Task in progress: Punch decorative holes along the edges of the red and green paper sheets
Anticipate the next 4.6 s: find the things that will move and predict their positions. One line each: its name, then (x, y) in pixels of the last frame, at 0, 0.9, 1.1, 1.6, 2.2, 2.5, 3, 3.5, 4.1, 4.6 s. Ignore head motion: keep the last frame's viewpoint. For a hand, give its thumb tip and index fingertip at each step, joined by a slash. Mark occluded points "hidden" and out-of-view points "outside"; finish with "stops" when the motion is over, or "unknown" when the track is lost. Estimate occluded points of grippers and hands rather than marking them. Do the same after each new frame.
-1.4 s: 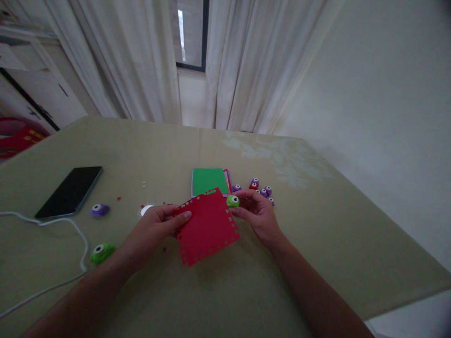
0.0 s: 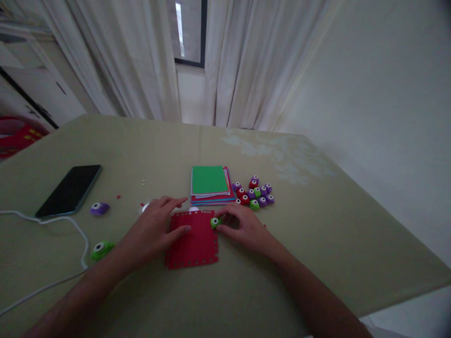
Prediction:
left hand: (189, 223)/(190, 202) (201, 250)/(209, 222) (201, 250)/(209, 222) (201, 249)/(209, 222) (201, 249)/(210, 222) (201, 248)/(210, 221) (200, 248)/(210, 222) (203, 243)/(212, 218) (203, 237)/(210, 213) (203, 239)/(210, 215)
right hand: (217, 227)/(215, 220) (218, 228)/(215, 220) (217, 228)/(215, 221) (217, 227)/(215, 220) (218, 227)/(215, 220) (218, 228)/(215, 220) (218, 228)/(215, 221) (221, 223)/(216, 217) (220, 219)/(222, 222) (213, 219)/(230, 223)

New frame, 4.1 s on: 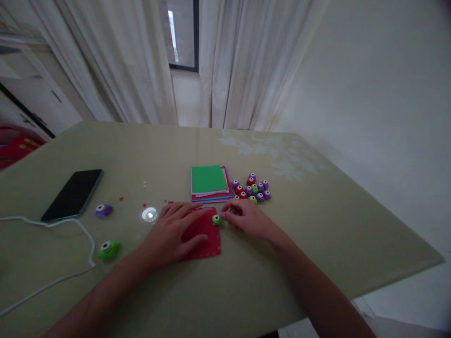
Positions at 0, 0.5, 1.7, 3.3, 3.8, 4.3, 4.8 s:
left hand: (205, 233)/(211, 210) (205, 235)/(211, 212) (207, 239)/(213, 216) (212, 232)/(223, 214) stops
right hand: (220, 215)/(222, 218) (214, 215)/(229, 219) (212, 220)/(224, 223) unknown

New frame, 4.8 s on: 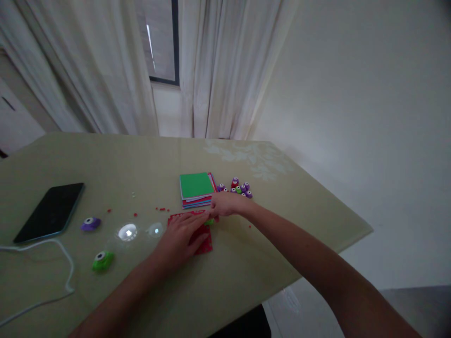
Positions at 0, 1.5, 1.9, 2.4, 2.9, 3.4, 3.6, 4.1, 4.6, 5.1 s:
red paper sheet with punched edges: (190, 234) (192, 246) (197, 239) (195, 241) (200, 226) (197, 237) (200, 236) (200, 236) (193, 246) (197, 240)
purple craft punch: (91, 223) (91, 223) (91, 223) (91, 223) (117, 214) (139, 207) (188, 221) (206, 219) (214, 215) (215, 212)
left hand: (203, 232)/(213, 214) (193, 224)/(190, 225) (191, 214)/(192, 220) (187, 215)/(181, 229) (126, 201)/(109, 207) (146, 206)/(144, 205) (187, 223)/(191, 213) (197, 229)/(200, 218) (187, 232)/(186, 222) (191, 219)/(192, 224)

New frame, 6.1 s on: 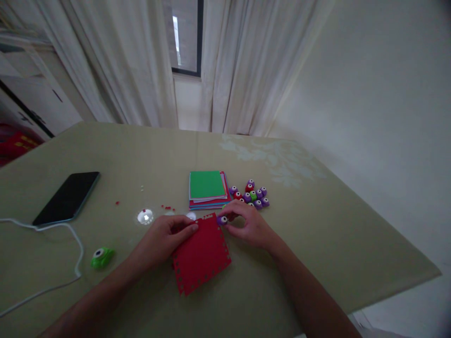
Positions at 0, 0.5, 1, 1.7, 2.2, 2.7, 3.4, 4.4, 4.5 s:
purple craft punch: (223, 220) (218, 225) stops
left hand: (198, 225)/(197, 234) (197, 229)/(197, 217) (205, 252)/(209, 227) (204, 251)/(209, 227) (203, 251)/(209, 227) (202, 251)/(208, 228) (205, 250)/(210, 226) (208, 254)/(214, 227) (208, 254)/(214, 226)
right hand: (227, 226)/(218, 218) (219, 230)/(211, 222) (218, 232)/(213, 225) (218, 232)/(212, 224) (219, 232)/(213, 225) (219, 232)/(213, 225) (223, 225)/(219, 219) (214, 227)/(224, 227) (212, 228)/(222, 228)

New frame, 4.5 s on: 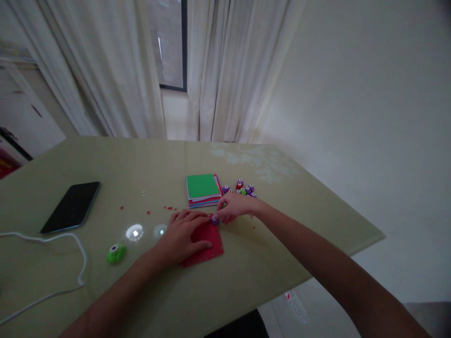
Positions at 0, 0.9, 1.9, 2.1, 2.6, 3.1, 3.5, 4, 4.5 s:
red paper sheet with punched edges: (201, 239) (201, 239) (201, 239) (201, 239) (200, 243) (201, 253) stops
purple craft punch: (215, 220) (215, 219) (214, 219) (215, 218) (219, 214) (217, 208) (216, 208) (225, 207) (227, 206)
green craft punch: (116, 253) (116, 253) (116, 253) (116, 253) (116, 253) (116, 253) (145, 244) (184, 231) (222, 218)
left hand: (210, 242)/(212, 220) (210, 242)/(211, 218) (209, 243)/(212, 219) (209, 243)/(212, 217) (208, 245)/(208, 214) (209, 256)/(211, 217) (179, 211)/(176, 199) unknown
right hand: (211, 220)/(219, 219) (209, 223)/(218, 219) (212, 223)/(222, 221) (212, 215)/(225, 217) (218, 217)/(215, 214) (214, 210)/(215, 207) (215, 211)/(214, 208) (220, 211)/(222, 207) (204, 221)/(204, 218)

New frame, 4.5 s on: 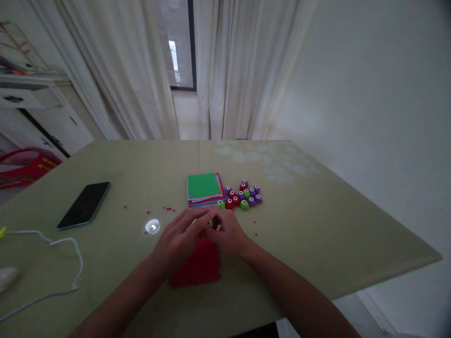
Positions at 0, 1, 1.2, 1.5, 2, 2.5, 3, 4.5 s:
red paper sheet with punched edges: (197, 258) (198, 240) (197, 241) (193, 238) (181, 221) stops
green craft punch: (211, 224) (209, 206) (210, 206) (209, 206) (217, 199) (212, 201) stops
left hand: (202, 225)/(217, 213) (190, 241)/(187, 226) (187, 241)/(184, 229) (184, 227)/(185, 221) (180, 201)/(180, 205) stops
right hand: (194, 227)/(197, 222) (202, 204)/(199, 207) (202, 205)/(200, 204) (202, 209)/(202, 205) (212, 204)/(214, 196) (211, 209)/(212, 198) stops

